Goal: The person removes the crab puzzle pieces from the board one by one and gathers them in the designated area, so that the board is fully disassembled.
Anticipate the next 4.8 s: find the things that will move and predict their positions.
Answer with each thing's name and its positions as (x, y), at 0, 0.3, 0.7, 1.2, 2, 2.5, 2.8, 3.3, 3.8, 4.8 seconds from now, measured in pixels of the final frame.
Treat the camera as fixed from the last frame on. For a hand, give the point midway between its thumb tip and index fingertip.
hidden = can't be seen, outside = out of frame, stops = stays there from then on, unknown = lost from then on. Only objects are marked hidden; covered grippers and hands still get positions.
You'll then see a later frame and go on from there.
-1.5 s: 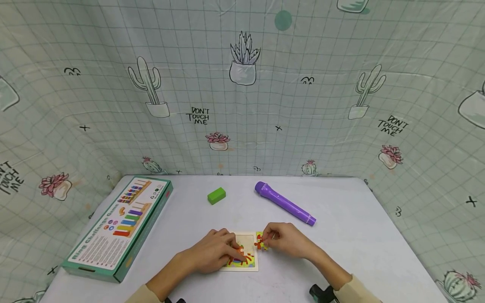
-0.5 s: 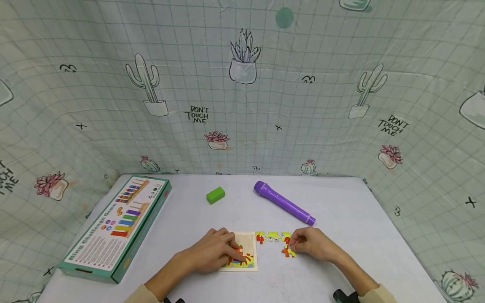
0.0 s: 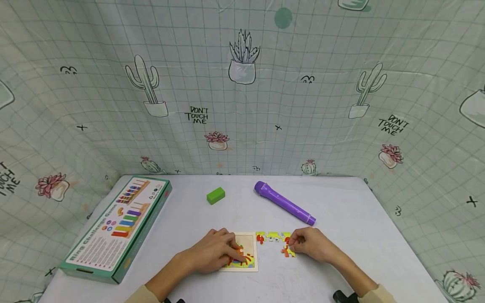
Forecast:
left hand: (241, 256) (241, 256) (241, 257) (240, 256) (236, 255) (234, 254) (231, 254) stops
right hand: (292, 245) (291, 245) (291, 246) (291, 246) (259, 245) (245, 248) (243, 248) stops

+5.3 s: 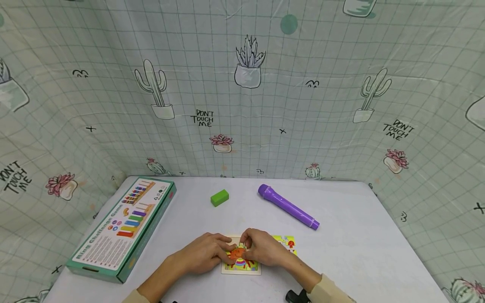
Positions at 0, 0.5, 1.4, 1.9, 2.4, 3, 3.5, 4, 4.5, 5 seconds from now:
orange crab body puzzle piece: (240, 252) (241, 251) (246, 246) (274, 246) (280, 256) (278, 256) (278, 260) stops
left hand: (232, 257) (234, 258) (235, 259) (234, 259) (234, 254) (233, 253) (232, 252) (229, 252) (228, 247) (229, 244)
right hand: (243, 249) (243, 248) (250, 239) (276, 237) (281, 246) (278, 246) (268, 245) (241, 247) stops

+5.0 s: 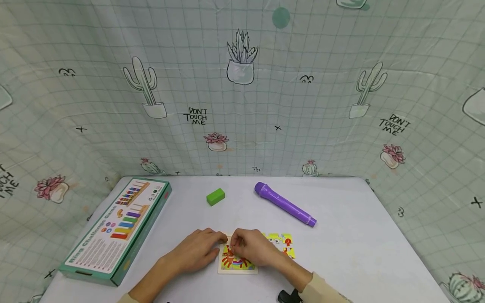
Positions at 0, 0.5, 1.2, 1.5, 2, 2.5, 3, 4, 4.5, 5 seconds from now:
yellow and orange crab side puzzle piece: (229, 250) (254, 248) (260, 253) (259, 254) (260, 254) (260, 254) (260, 253) hidden hidden hidden
left hand: (226, 243) (227, 249) (222, 251) (222, 250) (223, 249) (224, 249) (225, 250) (237, 245) stops
right hand: (234, 247) (257, 242) (263, 248) (263, 247) (264, 247) (263, 252) (263, 251) (245, 262) (244, 259) (245, 257)

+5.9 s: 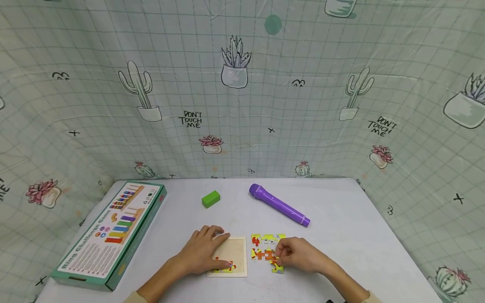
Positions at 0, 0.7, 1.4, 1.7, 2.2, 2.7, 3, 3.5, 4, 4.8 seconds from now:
crab legs corner puzzle piece: (277, 266) (288, 271) stops
right hand: (278, 258) (287, 261) (288, 262) (288, 262) (269, 258) (240, 259) (235, 263) (235, 264) (234, 263) (242, 259)

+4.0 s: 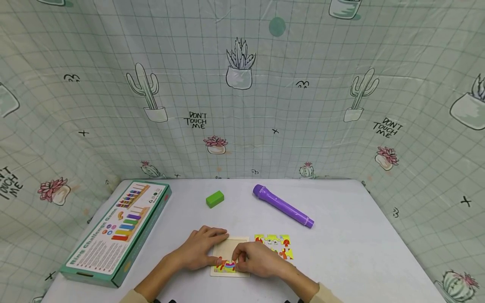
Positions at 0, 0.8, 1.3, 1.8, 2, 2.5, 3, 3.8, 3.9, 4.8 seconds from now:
rainbow striped puzzle piece: (230, 267) (239, 265) (266, 267) (274, 271) (274, 270) (274, 271) (274, 272) hidden hidden hidden
right hand: (237, 263) (246, 258) (271, 260) (277, 263) (277, 264) (277, 264) (276, 265) (239, 263) (232, 262) (228, 258)

